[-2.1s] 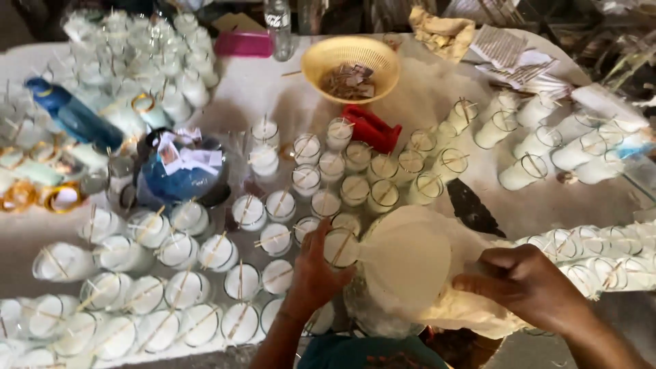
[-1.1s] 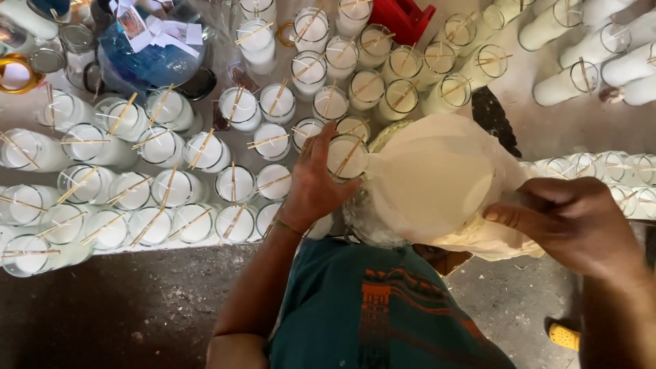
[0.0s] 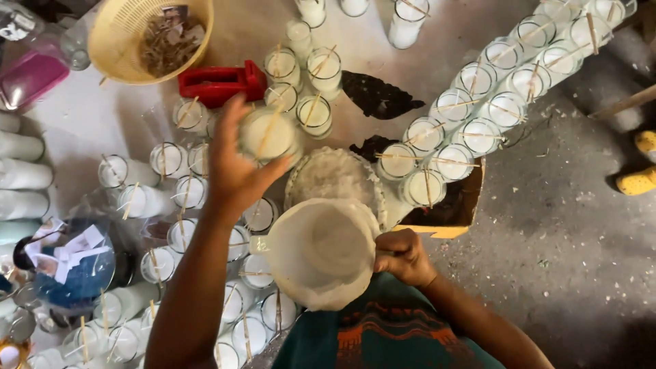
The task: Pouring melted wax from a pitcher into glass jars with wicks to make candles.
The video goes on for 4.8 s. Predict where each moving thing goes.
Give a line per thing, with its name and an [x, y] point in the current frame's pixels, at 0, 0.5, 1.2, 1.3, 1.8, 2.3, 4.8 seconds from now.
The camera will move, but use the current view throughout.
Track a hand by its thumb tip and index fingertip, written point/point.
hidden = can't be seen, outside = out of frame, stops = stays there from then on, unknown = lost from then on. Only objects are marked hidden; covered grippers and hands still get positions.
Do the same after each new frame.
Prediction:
white plastic pitcher: [320, 252] [323, 250] [326, 249] [324, 251] [313, 273] [313, 264] [303, 288]
glass candle jar with wick stick: [269, 136] [363, 80] [365, 100] [262, 294] stops
left hand: [288, 157]/[241, 100] [366, 108]/[357, 58] [352, 122]/[353, 76] [340, 133]/[340, 80] [235, 339]/[203, 333] [310, 293]/[296, 279] [300, 351]/[239, 342]
right hand: [371, 266]/[384, 261] [372, 270]/[400, 264] [373, 275]/[390, 265] [373, 275]/[392, 266] [371, 294]/[367, 272] [366, 278]/[371, 256] [370, 204]/[329, 134]

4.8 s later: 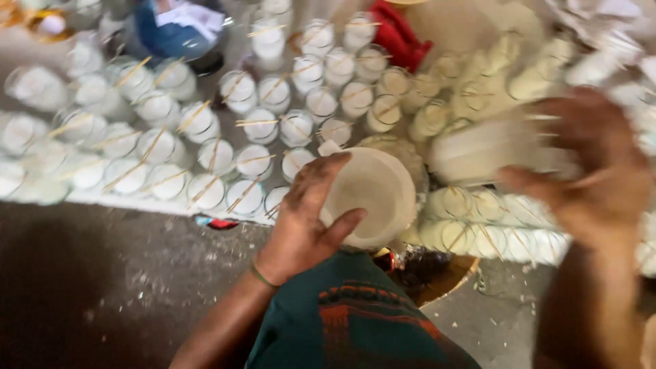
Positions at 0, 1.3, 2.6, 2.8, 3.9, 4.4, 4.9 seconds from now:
glass candle jar with wick stick: [497, 149] [304, 243] [306, 238] [299, 235] stops
left hand: [363, 215]/[346, 163] [314, 267]/[288, 217] [308, 263]/[282, 215] [305, 258]/[275, 213] [300, 262]/[269, 216] [296, 260]/[272, 218] [303, 256]/[274, 215]
right hand: [510, 178]/[554, 107] [307, 247]/[302, 232] [305, 236]/[300, 230] [300, 233]/[295, 227] [290, 236]/[289, 232] [287, 230]/[292, 229] [294, 224]/[300, 229]

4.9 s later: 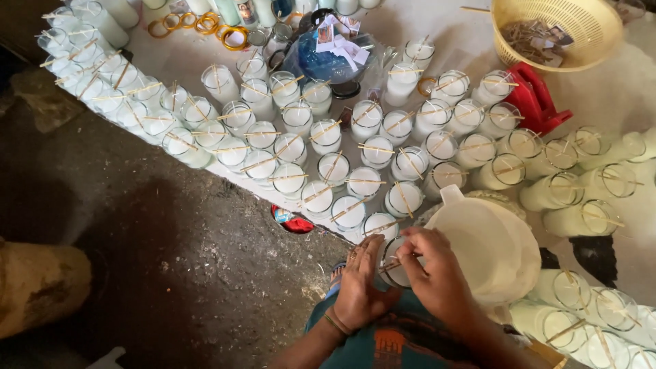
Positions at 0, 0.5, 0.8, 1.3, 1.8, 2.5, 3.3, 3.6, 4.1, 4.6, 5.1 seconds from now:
glass candle jar with wick stick: [397, 262] [400, 263] [397, 258] [389, 259] [386, 272] [387, 273] [384, 250] [387, 286] [377, 278] [379, 288] [376, 283]
left hand: [397, 285]/[382, 237] [397, 287]/[382, 239] [399, 283]/[381, 236] [385, 278]/[368, 236] [385, 285]/[370, 242] [395, 289]/[374, 245] [402, 283]/[367, 225] [362, 289]/[382, 266] [361, 290]/[370, 284] [373, 282]/[367, 291] [367, 275]/[349, 287]
right hand: [402, 251]/[405, 258] [401, 255]/[405, 253] [402, 250]/[407, 251] [387, 254]/[388, 255] [387, 264]/[392, 266] [392, 262]/[396, 273] [379, 281]/[400, 221] [369, 311]/[375, 245] [369, 315]/[375, 245] [371, 321]/[370, 252] [370, 321]/[364, 255]

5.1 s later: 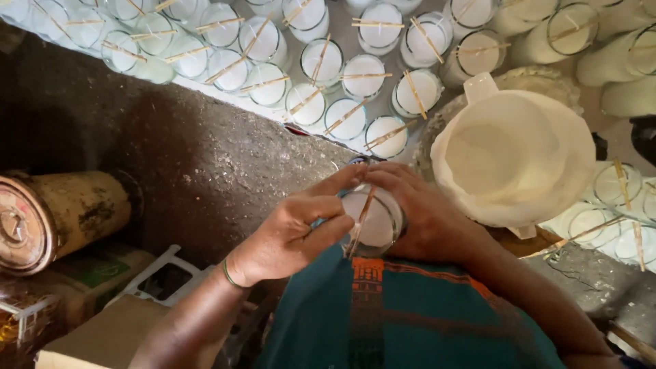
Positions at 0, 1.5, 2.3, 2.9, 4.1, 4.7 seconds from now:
white plastic pitcher: [512, 157] [499, 147] [530, 122] [526, 166] [518, 168] [525, 170]
glass candle jar with wick stick: [369, 219] [337, 182] [333, 167] [369, 146] [383, 141] [391, 138]
left hand: [352, 222]/[330, 236] [361, 202]/[312, 152] [357, 189]/[313, 144] [387, 174]/[344, 118] [399, 166]/[358, 113] [406, 166]/[368, 110]
right hand: [367, 253]/[358, 181] [502, 210]/[507, 226] [560, 182]/[557, 197] [626, 218]/[636, 213] [621, 217]/[638, 203] [626, 220]/[636, 200]

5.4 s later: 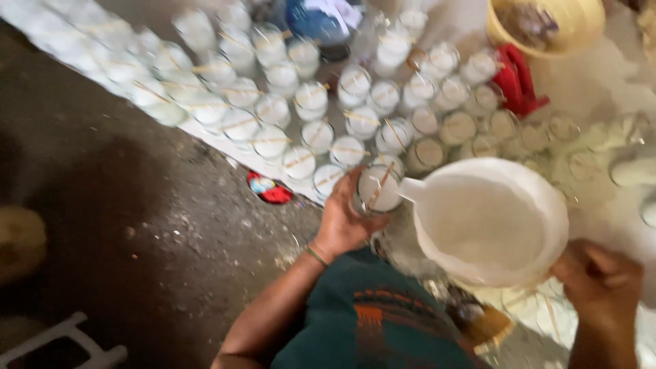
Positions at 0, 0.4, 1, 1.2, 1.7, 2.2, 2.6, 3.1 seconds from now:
white plastic pitcher: [490, 222] [473, 217] [464, 222] [455, 226] [458, 233] [459, 230] [476, 236] [476, 236]
glass candle jar with wick stick: [377, 190] [349, 207] [345, 220] [358, 217] [376, 211] [397, 195] [493, 220] [617, 259]
left hand: [386, 218]/[363, 168] [371, 229]/[332, 183] [368, 241]/[326, 193] [378, 241]/[337, 189] [391, 234]/[356, 179] [408, 231]/[387, 163] [485, 254]/[492, 182] [598, 297]/[604, 212]
right hand: [549, 256]/[570, 277] [519, 242]/[526, 268] [502, 257]/[491, 273] [497, 258]/[486, 271] [506, 263]/[497, 254] [522, 263]/[510, 243] [503, 277]/[580, 217] [555, 280]/[628, 224]

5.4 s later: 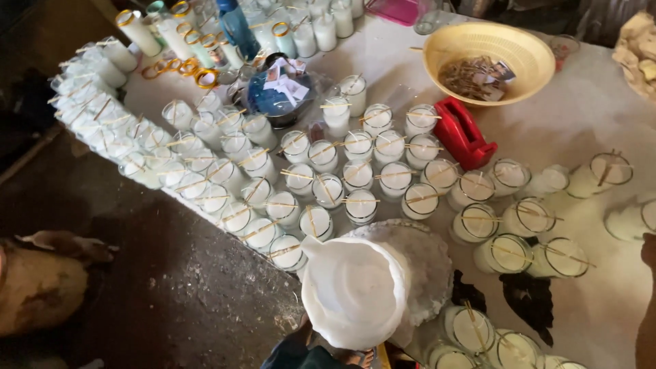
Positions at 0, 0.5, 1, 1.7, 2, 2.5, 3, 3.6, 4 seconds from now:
white plastic pitcher: [354, 292] [354, 292] [354, 292] [354, 292] [387, 290] [356, 267] [350, 262] [312, 282] [301, 280]
glass candle jar with wick stick: [632, 220] [632, 220] [509, 230] [238, 278] [226, 272] [229, 281] [239, 258] [280, 249] [290, 251]

